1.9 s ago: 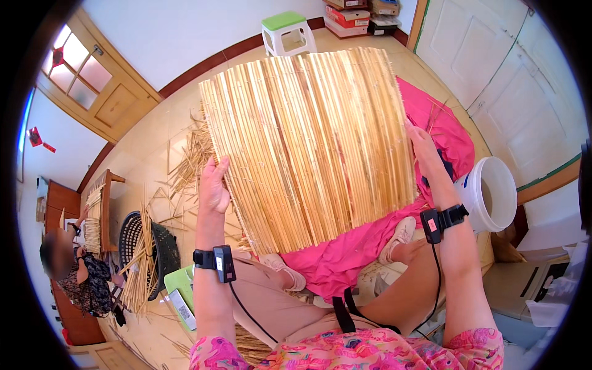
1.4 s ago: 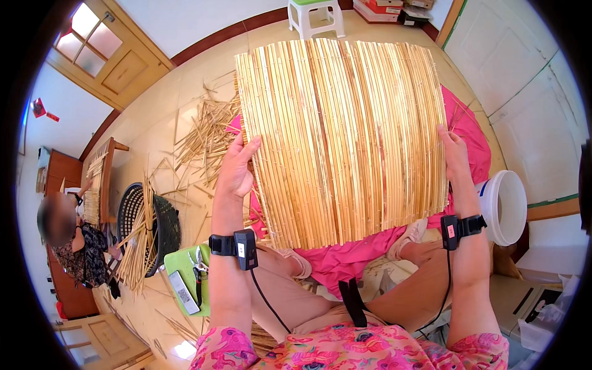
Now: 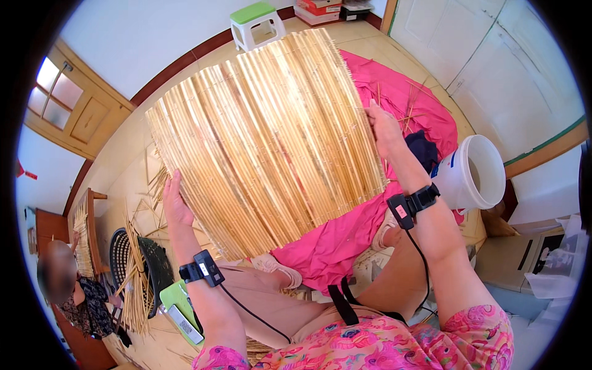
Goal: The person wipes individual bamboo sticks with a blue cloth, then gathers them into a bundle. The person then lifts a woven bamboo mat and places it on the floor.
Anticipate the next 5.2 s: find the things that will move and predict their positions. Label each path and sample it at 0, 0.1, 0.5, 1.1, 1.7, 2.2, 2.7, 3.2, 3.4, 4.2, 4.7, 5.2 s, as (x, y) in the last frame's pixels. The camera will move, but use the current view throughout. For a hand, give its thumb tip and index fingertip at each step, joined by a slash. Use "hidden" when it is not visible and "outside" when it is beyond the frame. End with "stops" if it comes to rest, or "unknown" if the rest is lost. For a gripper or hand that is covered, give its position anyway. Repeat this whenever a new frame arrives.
woven bamboo mat: (270, 141) (272, 140) (272, 143) (247, 128) (286, 158) (287, 146) (275, 154) (272, 147) (274, 149) (277, 151) (283, 160) (289, 167)
right hand: (372, 101)/(355, 111) (372, 101)/(353, 111) (370, 102)/(349, 111) (333, 116)/(329, 121) (347, 120)/(333, 124) (354, 143)/(349, 123) (363, 153)/(353, 129) (359, 130)/(352, 128) (359, 130)/(353, 133) (354, 132)/(356, 135) (356, 124)/(360, 124) (354, 125)/(360, 123)

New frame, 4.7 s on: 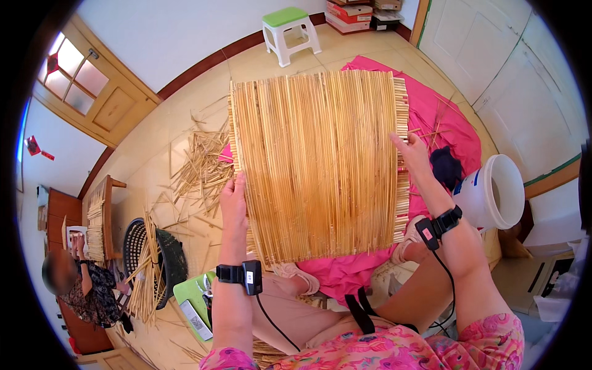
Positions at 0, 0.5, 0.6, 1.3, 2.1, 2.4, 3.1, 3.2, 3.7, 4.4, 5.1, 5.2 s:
woven bamboo mat: (319, 166) (325, 173) (325, 174) (353, 141) (338, 216) (331, 218) (330, 220) (329, 220) (330, 223) (341, 211) (337, 207) (332, 203)
left hand: (239, 173)/(247, 178) (243, 174)/(252, 178) (244, 175)/(253, 178) (207, 182)/(212, 185) (307, 238)/(305, 232) (306, 245)/(305, 241) (304, 248)/(304, 248) (304, 248)/(304, 248) (305, 249)/(305, 249) (304, 217)/(300, 212) (296, 215)/(292, 199) (293, 213)/(289, 197)
right hand: (392, 136)/(395, 136) (390, 137)/(395, 136) (390, 137)/(395, 136) (417, 124)/(418, 122) (384, 214)/(391, 221) (358, 230)/(372, 212) (344, 236)/(352, 216) (338, 230)/(346, 209) (335, 231)/(337, 211) (355, 164)/(365, 135) (374, 160)/(384, 146) (374, 161)/(383, 147)

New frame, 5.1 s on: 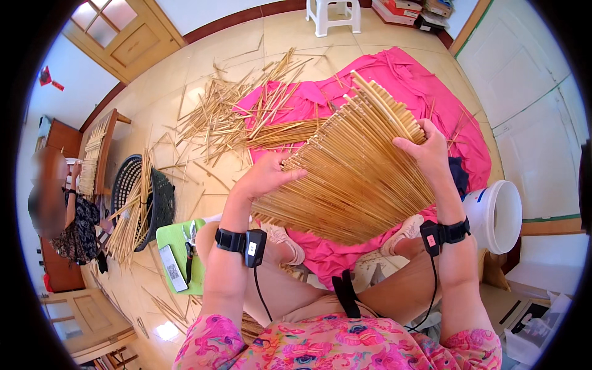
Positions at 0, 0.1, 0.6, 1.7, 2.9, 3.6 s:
woven bamboo mat: (350, 176) (346, 170) (327, 164) (321, 156) (320, 177) (313, 173)
left hand: (306, 173)/(305, 157) (304, 170)/(303, 154) (287, 151)/(268, 142) (232, 134)/(243, 137) (230, 180)/(216, 158) (201, 240)/(181, 238)
right hand: (398, 139)/(409, 129) (397, 140)/(408, 130) (386, 145)/(391, 133) (391, 165)/(391, 159) (385, 184)/(406, 174) (378, 175)/(392, 168)

